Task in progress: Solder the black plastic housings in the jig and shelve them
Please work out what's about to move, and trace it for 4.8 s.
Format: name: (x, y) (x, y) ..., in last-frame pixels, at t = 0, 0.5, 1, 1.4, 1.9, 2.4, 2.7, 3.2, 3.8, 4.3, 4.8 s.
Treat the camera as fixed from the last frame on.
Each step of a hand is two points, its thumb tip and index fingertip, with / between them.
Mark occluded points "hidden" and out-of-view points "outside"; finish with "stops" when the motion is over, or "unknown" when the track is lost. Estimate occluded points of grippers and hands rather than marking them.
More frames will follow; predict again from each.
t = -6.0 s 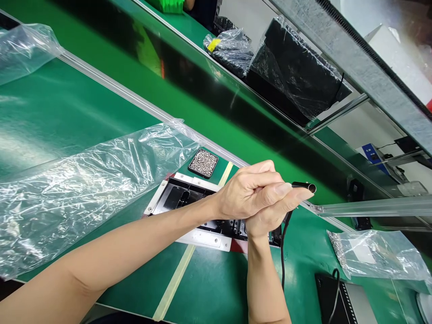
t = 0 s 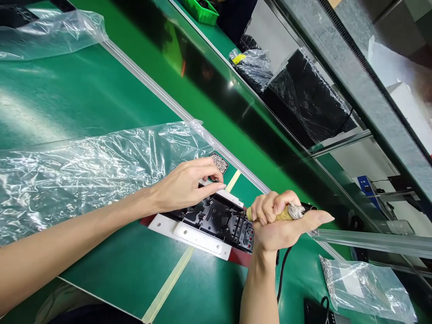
soldering iron with yellow grip: (278, 212) (276, 212) (276, 212) (277, 214) (279, 213) (277, 213) (276, 213) (275, 213) (275, 213) (275, 216) (324, 228)
left hand: (224, 184)/(223, 185) (212, 199)/(212, 197) (210, 199)/(209, 201) stops
right hand: (341, 222)/(276, 214) (342, 224)/(275, 215) (341, 222)/(274, 214) (338, 222)/(274, 215) (338, 219)/(276, 215) (339, 220)/(274, 215) (340, 222)/(275, 215) (338, 221)/(273, 214) (340, 220)/(273, 214) (324, 205)/(273, 220) (415, 239)/(336, 234)

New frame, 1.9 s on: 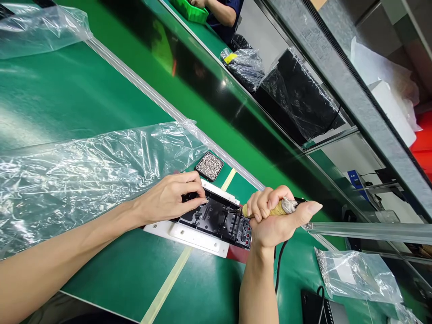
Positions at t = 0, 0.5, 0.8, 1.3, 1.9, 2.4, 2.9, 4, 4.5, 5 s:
soldering iron with yellow grip: (273, 208) (271, 207) (271, 208) (270, 207) (270, 208) (270, 210) (315, 220) hidden (361, 252) (291, 222)
black plastic housing: (215, 218) (214, 217) (214, 216) (214, 215) (214, 216) (214, 217) (221, 219) (225, 221) (227, 222) (217, 217)
left hand: (205, 197)/(204, 199) (205, 197)/(203, 200) (205, 197)/(203, 200) (204, 196)/(205, 200) (204, 196)/(204, 201) (205, 197)/(203, 200) (204, 198)/(204, 200) (180, 215)/(186, 200) (188, 210)/(182, 201) (185, 202)/(183, 209)
right hand: (328, 210)/(270, 210) (329, 211)/(269, 210) (329, 212)/(270, 210) (328, 211)/(268, 209) (329, 210)/(268, 209) (314, 198)/(268, 215) (395, 223)/(326, 225) unknown

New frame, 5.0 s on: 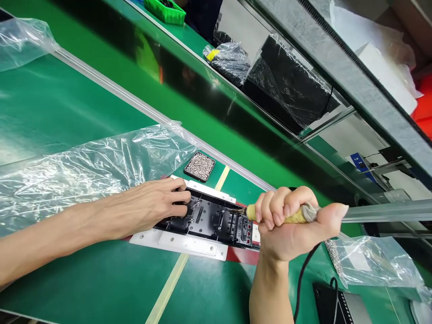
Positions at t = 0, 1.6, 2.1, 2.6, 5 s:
soldering iron with yellow grip: (283, 214) (278, 211) (279, 213) (279, 213) (271, 213)
right hand: (365, 212)/(288, 219) (325, 195)/(266, 210) (327, 197)/(266, 211) (328, 199)/(267, 212) (312, 194)/(266, 217)

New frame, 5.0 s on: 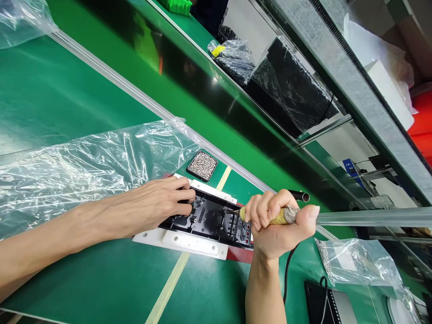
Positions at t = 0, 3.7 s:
soldering iron with yellow grip: (271, 215) (324, 207)
clear plastic bag: (91, 171) (268, 149)
right hand: (320, 203)/(273, 222) (250, 161)/(254, 154)

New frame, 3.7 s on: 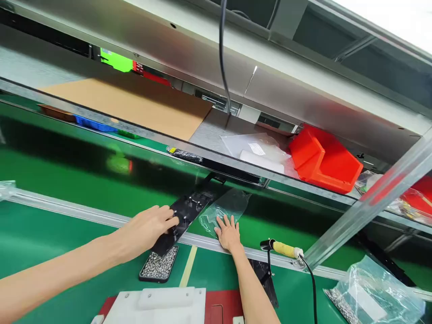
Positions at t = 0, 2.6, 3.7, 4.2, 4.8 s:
clear plastic bag: (226, 210) (240, 221) stops

